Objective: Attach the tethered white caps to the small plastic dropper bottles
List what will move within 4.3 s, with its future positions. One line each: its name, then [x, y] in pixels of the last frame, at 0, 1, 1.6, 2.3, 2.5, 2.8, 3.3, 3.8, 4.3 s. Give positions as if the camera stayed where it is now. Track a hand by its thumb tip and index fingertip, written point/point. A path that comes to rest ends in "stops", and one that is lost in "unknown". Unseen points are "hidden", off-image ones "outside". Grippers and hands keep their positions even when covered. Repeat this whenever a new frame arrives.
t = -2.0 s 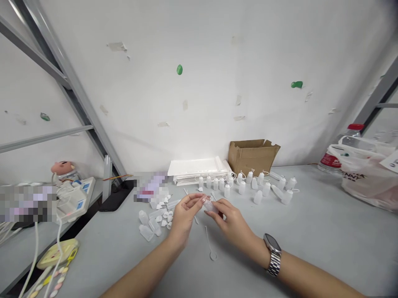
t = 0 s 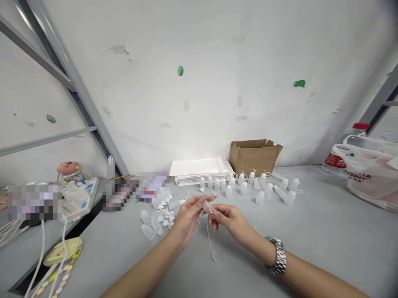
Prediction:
right hand: [208, 208]/[210, 223] [209, 210]/[207, 216] [208, 212]/[206, 216] [211, 211]/[208, 212] [213, 214]/[208, 209] [211, 212]/[209, 220] [210, 207]/[208, 214] [210, 209]/[212, 217] [214, 208]/[213, 216]

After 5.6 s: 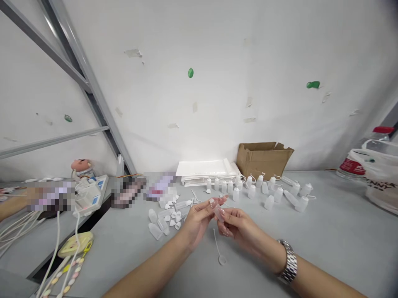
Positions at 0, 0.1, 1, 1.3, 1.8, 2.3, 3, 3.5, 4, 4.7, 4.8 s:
small translucent dropper bottle: [219, 213] [217, 212] [222, 211] [223, 209] [219, 207] [225, 198] [230, 197] [224, 197] [221, 201] [221, 207] [221, 208]
white nozzle cap: [208, 190] [208, 190] [208, 190] [208, 190] [208, 190] [208, 190] [207, 192] [207, 193] [211, 195] [214, 200] [213, 200]
thin white cap tether: hidden hidden [215, 203] [216, 198] [215, 201] [222, 191] [226, 190] [220, 192] [217, 197] [211, 218] [210, 218]
left hand: [216, 202]/[223, 205] [214, 199]/[222, 202] [217, 203]/[226, 212] [209, 195]/[224, 198] [212, 196]/[221, 198] [192, 197]/[194, 189] [207, 194]/[209, 196] [208, 195]/[208, 193] [211, 196]/[212, 192] stops
right hand: [220, 210]/[219, 223] [220, 209]/[218, 220] [222, 214]/[219, 219] [226, 204]/[225, 221] [219, 209]/[217, 217] [229, 197]/[222, 205] [233, 196]/[227, 207] [226, 200]/[223, 209] [222, 204]/[222, 208] [222, 213]/[223, 211] [224, 214]/[223, 211]

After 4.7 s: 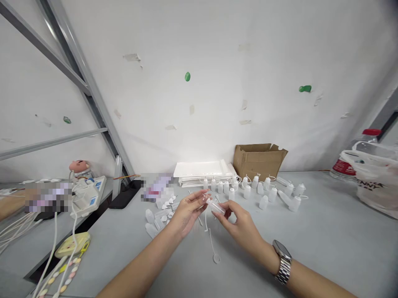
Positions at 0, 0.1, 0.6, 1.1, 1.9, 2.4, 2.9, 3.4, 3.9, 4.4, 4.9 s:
thin white cap tether: [206, 217] [205, 217] [208, 213] [220, 195] [217, 195] [216, 196] [209, 216] [216, 196] [208, 215] [217, 193] [213, 198]
right hand: [217, 212]/[218, 210] [219, 213]/[218, 210] [221, 211]/[216, 208] [219, 204]/[215, 216] [223, 211]/[211, 206] [220, 202]/[218, 218] [218, 210]/[218, 206] [218, 203]/[222, 216] [220, 210]/[217, 204] [222, 199]/[218, 206] [216, 206]/[214, 205]

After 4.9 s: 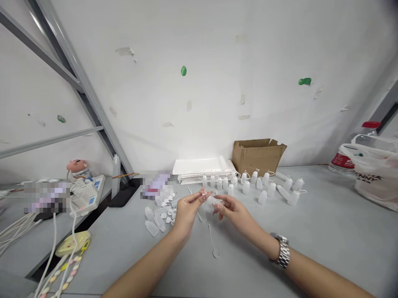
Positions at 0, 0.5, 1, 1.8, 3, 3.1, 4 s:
small translucent dropper bottle: [213, 201] [213, 201] [216, 197] [227, 191] [222, 193] [222, 195] [217, 201]
white nozzle cap: [207, 196] [208, 197] [210, 193] [219, 186] [213, 192] [213, 194] [208, 199]
left hand: [208, 195]/[210, 191] [207, 194]/[210, 192] [205, 191]/[210, 187] [212, 198]/[217, 202] [200, 189]/[202, 190] [198, 189]/[201, 191] [201, 191]/[202, 190]
right hand: [215, 203]/[213, 202] [214, 204]/[215, 204] [218, 199]/[219, 204] [232, 191]/[228, 188] [225, 198]/[224, 191] [224, 199]/[223, 193] [220, 206]/[220, 200]

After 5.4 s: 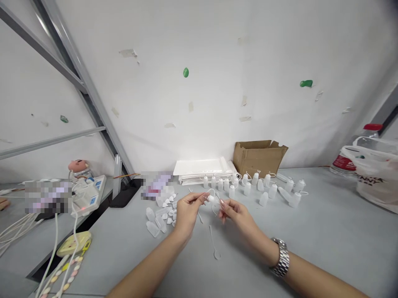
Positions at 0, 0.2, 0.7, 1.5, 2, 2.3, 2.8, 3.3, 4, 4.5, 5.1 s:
small translucent dropper bottle: [216, 201] [215, 202] [197, 181] stops
white nozzle cap: [210, 199] [209, 198] [196, 178] stops
small translucent dropper bottle: [264, 199] [264, 199] [264, 199] [264, 199] [264, 199] [264, 199] hidden hidden [214, 208] [217, 207] [218, 209]
thin white cap tether: hidden hidden hidden hidden hidden hidden hidden [201, 214] [205, 198] [211, 200] [214, 202]
left hand: [207, 194]/[208, 193] [215, 198]/[214, 194] [199, 181]/[197, 178] [197, 184]/[194, 181] [198, 185]/[194, 180] [198, 185]/[192, 180] [185, 202]/[182, 201] [208, 204]/[208, 197] [212, 199]/[208, 196] [209, 198]/[215, 197] [215, 202]/[217, 197]
right hand: [220, 200]/[221, 212] [219, 199]/[218, 213] [227, 192]/[220, 197] [224, 192]/[220, 196] [221, 196]/[218, 200] [220, 197]/[216, 201] [265, 198]/[268, 198] [238, 203]/[240, 203] [214, 212]/[214, 211] [215, 211]/[219, 215] [217, 213]/[219, 215]

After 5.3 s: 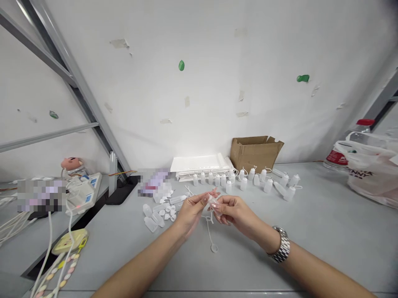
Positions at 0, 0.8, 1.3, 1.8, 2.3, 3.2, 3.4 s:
thin white cap tether: [211, 210] [213, 196] [207, 196] [208, 196] stops
left hand: [210, 196]/[216, 194] [211, 198]/[220, 210] [206, 193]/[213, 194] [210, 195]/[215, 213] [206, 193]/[212, 193] [206, 194]/[213, 205] [209, 196]/[214, 208]
right hand: [212, 205]/[220, 214] [216, 206]/[219, 220] [214, 203]/[212, 212] [218, 202]/[217, 212] [215, 203]/[212, 213] [215, 209]/[210, 218] [213, 206]/[213, 217]

